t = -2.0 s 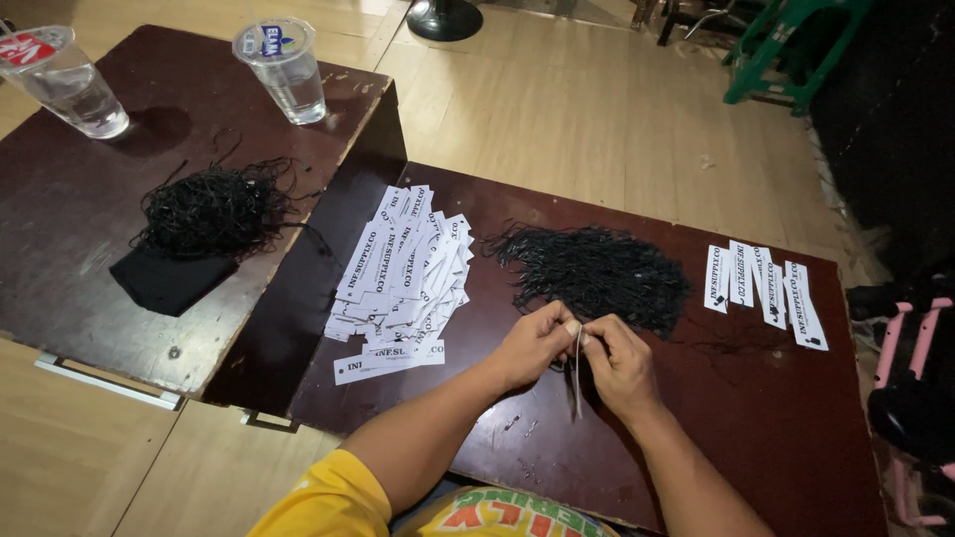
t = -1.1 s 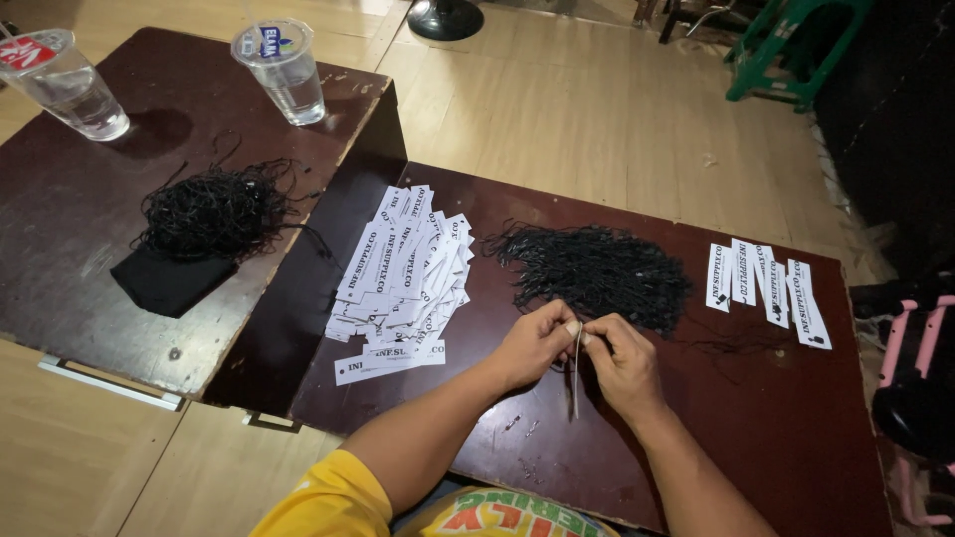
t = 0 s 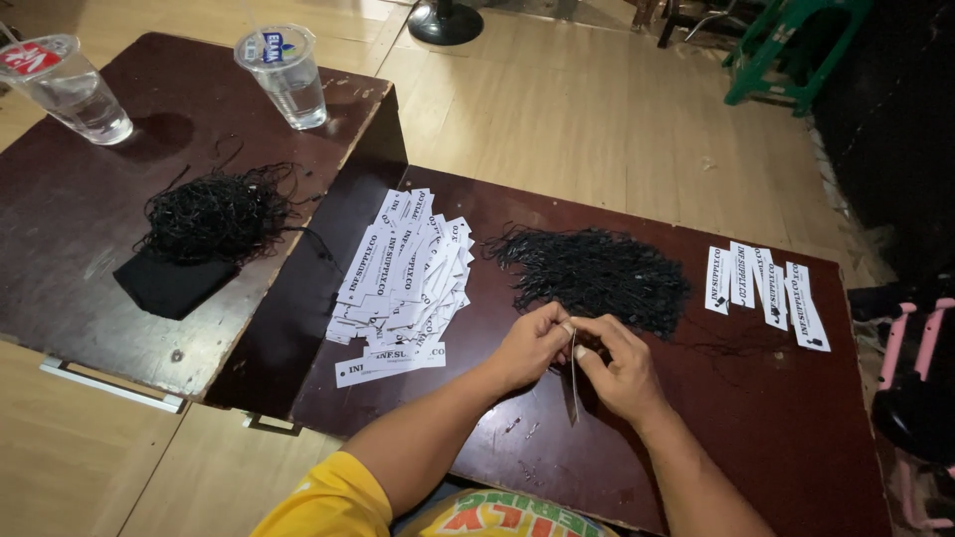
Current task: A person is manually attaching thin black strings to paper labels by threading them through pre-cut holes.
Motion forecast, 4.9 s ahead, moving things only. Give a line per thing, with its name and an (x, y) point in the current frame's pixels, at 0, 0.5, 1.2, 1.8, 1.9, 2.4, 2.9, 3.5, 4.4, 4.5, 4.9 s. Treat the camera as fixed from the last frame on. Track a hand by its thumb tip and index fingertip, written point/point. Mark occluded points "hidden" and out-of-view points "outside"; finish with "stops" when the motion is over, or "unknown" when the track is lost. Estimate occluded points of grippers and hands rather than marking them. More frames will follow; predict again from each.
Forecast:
white printed paper label: (573, 376) (566, 377) (569, 369) (583, 309) (599, 302) (595, 298) (594, 291) (611, 286) (788, 273) (832, 285) (836, 298)
thin black string: (575, 331) (575, 331) (577, 329) (574, 339) (580, 334) (584, 341) (595, 345) (604, 341) (731, 331) (761, 339) (774, 350)
left hand: (571, 326)/(573, 334) (570, 324)/(571, 334) (570, 324)/(570, 330) (549, 302)/(545, 305) (558, 309)/(557, 304) (576, 331)/(571, 337) (584, 343)/(583, 333) (577, 334)/(571, 338) (600, 381)/(603, 378) (600, 378)/(603, 374) (598, 368)/(603, 367)
right hand: (579, 345)/(570, 322) (577, 348)/(574, 322) (586, 347)/(588, 330) (606, 329)/(606, 330) (613, 321)/(613, 325) (611, 319)/(614, 322) (608, 318)/(613, 320) (626, 314)/(634, 305) (761, 312)/(766, 297) (802, 323)/(810, 305) (817, 339)/(839, 320)

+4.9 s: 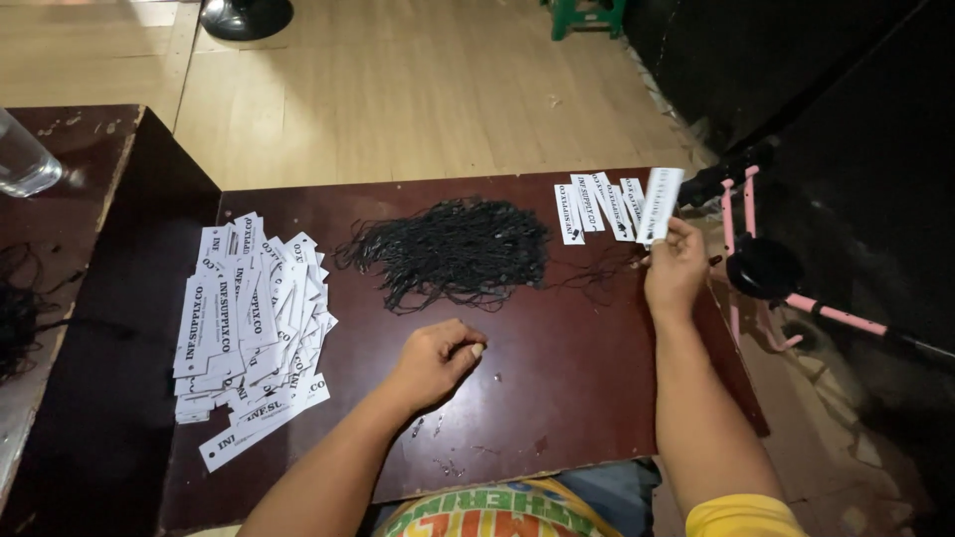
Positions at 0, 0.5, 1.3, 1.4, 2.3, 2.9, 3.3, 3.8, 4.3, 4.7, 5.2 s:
white printed paper label: (658, 206) (639, 210) stops
thin black string: hidden hidden hidden hidden (491, 307) (499, 313) (493, 306) (487, 309) (467, 316) (470, 317) (473, 299)
left hand: (480, 345)/(484, 341) (469, 332)/(472, 329) (475, 335)/(479, 326) (480, 345)/(482, 329) (480, 347)/(479, 316) (487, 349)/(489, 299) (473, 317)/(461, 323) (464, 311)/(453, 318) (471, 317)/(462, 318) (475, 321)/(468, 318) (446, 301)/(446, 302)
right hand: (658, 245)/(670, 223) (644, 242)/(649, 223) (516, 300)/(510, 296) (515, 300)/(509, 297) (510, 312)/(506, 309) (505, 314)/(511, 316) (522, 300)/(522, 302) (514, 305)/(510, 294) (470, 313)/(461, 308) (470, 319)/(465, 314) (504, 286)/(495, 288)

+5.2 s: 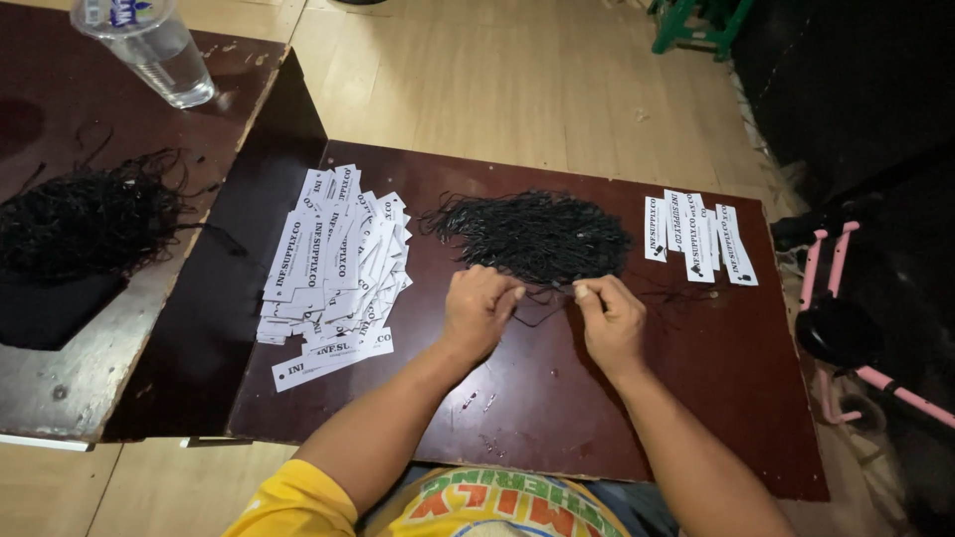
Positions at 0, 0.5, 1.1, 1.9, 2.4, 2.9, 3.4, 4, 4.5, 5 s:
white printed paper label: (286, 255) (286, 255) (286, 255) (286, 255) (286, 255) (273, 317) (268, 311) (458, 256) (506, 283) (497, 303)
thin black string: (549, 292) (543, 302) (538, 324) (523, 323) (471, 374) (446, 358) (452, 353) (497, 311) (519, 304) (520, 297)
left hand: (521, 288)/(521, 289) (525, 296)/(525, 295) (538, 315)/(526, 335) (492, 283)/(477, 283) (338, 256)/(298, 241) (327, 265)/(302, 266) (327, 254)/(321, 265) (447, 252)/(450, 229) (504, 301)/(508, 281) (502, 292)/(512, 266)
right hand: (584, 286)/(574, 286) (562, 304)/(561, 314) (536, 328)/(538, 324) (534, 320)/(533, 323) (474, 361)/(482, 362) (438, 334)/(445, 335) (452, 328)/(453, 332) (507, 283)/(505, 290) (521, 271)/(521, 279) (524, 273)/(523, 282)

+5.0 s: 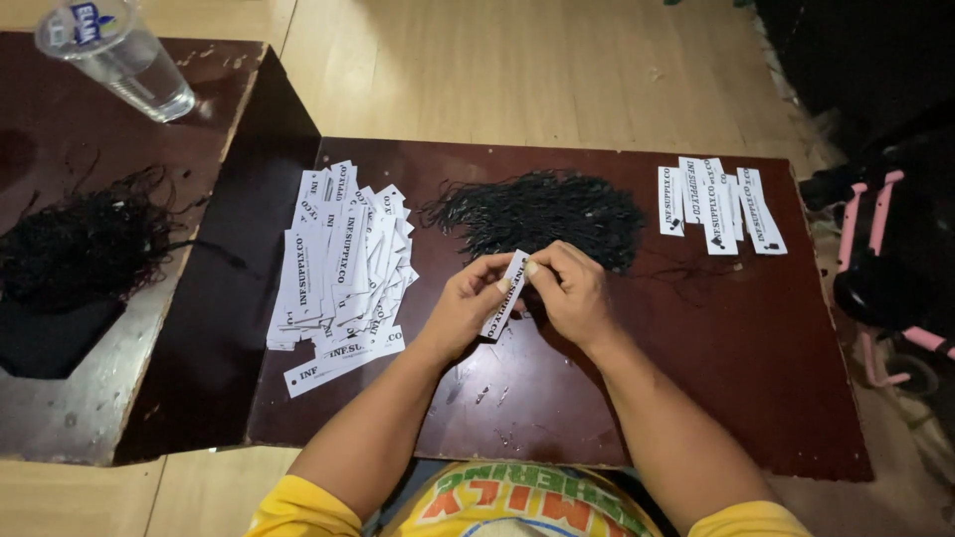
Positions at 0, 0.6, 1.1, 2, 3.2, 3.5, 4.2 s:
white printed paper label: (504, 295) (507, 294) (510, 316) (516, 344) (562, 244) (585, 228) (657, 201)
thin black string: (527, 288) (528, 285) (521, 284) (529, 296) (536, 297) (561, 287) (624, 273)
left hand: (509, 284)/(518, 255) (514, 290)/(518, 251) (509, 280)/(518, 264) (517, 293)/(519, 300) (508, 281)/(505, 272) (518, 296)/(502, 299) (549, 332)/(538, 329)
right hand: (530, 263)/(529, 272) (530, 263)/(531, 270) (521, 273)/(523, 284) (532, 300)/(532, 305) (573, 269)/(571, 276) (591, 254)/(586, 265) (649, 236)/(643, 237)

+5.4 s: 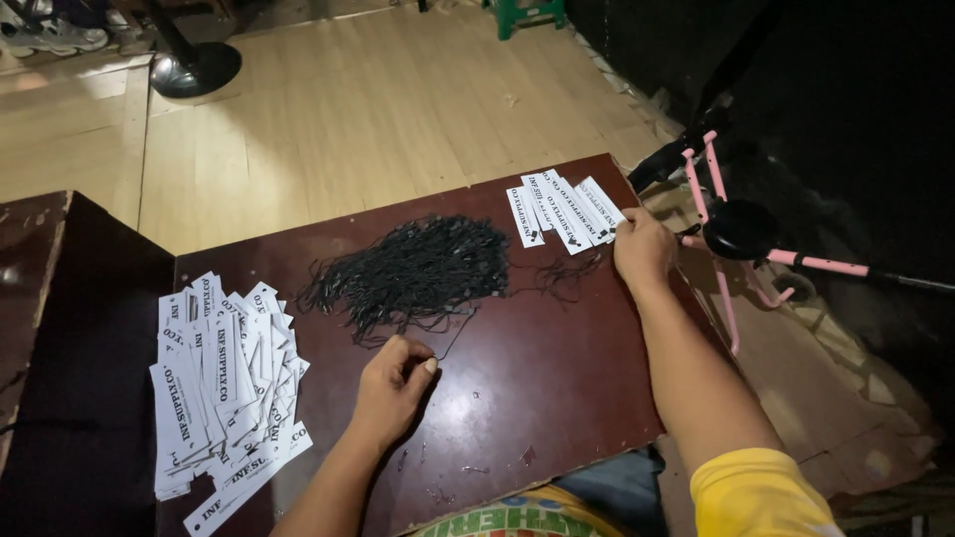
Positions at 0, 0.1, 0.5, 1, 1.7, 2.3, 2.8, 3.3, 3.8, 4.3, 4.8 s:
thin black string: (457, 336) (455, 337) (455, 337) (445, 345) (456, 343) (463, 340) (462, 343) (459, 340) (457, 363) (450, 368) (454, 373)
left hand: (431, 363)/(429, 362) (430, 363)/(428, 361) (432, 361)/(428, 357) (424, 348)/(419, 335) (435, 354)/(424, 355) (449, 373)/(434, 376) (438, 362)/(427, 367) (443, 365)/(431, 350) (465, 371)/(437, 319) (444, 363)/(438, 372) (453, 378)/(440, 356)
right hand: (628, 224)/(623, 218) (625, 222)/(624, 215) (614, 230)/(614, 224) (487, 310)/(487, 308) (472, 315)/(480, 316) (490, 312)/(481, 312) (487, 316)/(487, 310) (481, 321)/(490, 318) (457, 353)/(467, 346) (447, 374)/(449, 343) (452, 380)/(450, 376)

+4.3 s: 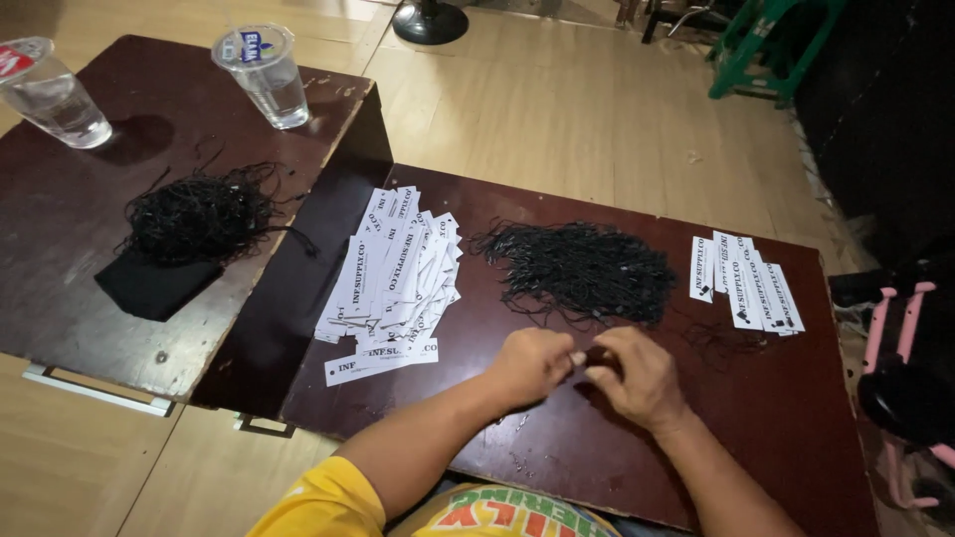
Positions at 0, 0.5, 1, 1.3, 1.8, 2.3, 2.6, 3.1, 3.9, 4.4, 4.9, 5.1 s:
thin black string: (583, 362) (585, 369) (603, 328) (602, 319) (587, 323) (574, 370) (578, 365) (578, 361) (526, 352) (523, 357) (515, 360) (482, 347)
left hand: (575, 356)/(565, 361) (589, 371)/(583, 348) (567, 340)/(556, 341) (538, 307)/(535, 308) (551, 322)/(556, 311) (577, 363)/(590, 327) (581, 357)/(580, 336) (577, 355)/(568, 355) (460, 275)/(441, 262) (373, 280)/(360, 266) (377, 283)/(365, 284) (383, 282)/(361, 288)
right hand: (584, 365)/(596, 341) (575, 374)/(575, 369) (653, 326)/(642, 325) (671, 322)/(661, 314) (624, 338)/(626, 324) (575, 372)/(576, 372) (582, 362)/(583, 365) (583, 359)/(581, 364) (529, 336)/(532, 338) (526, 337)/(528, 343) (516, 342)/(517, 344) (483, 330)/(484, 332)

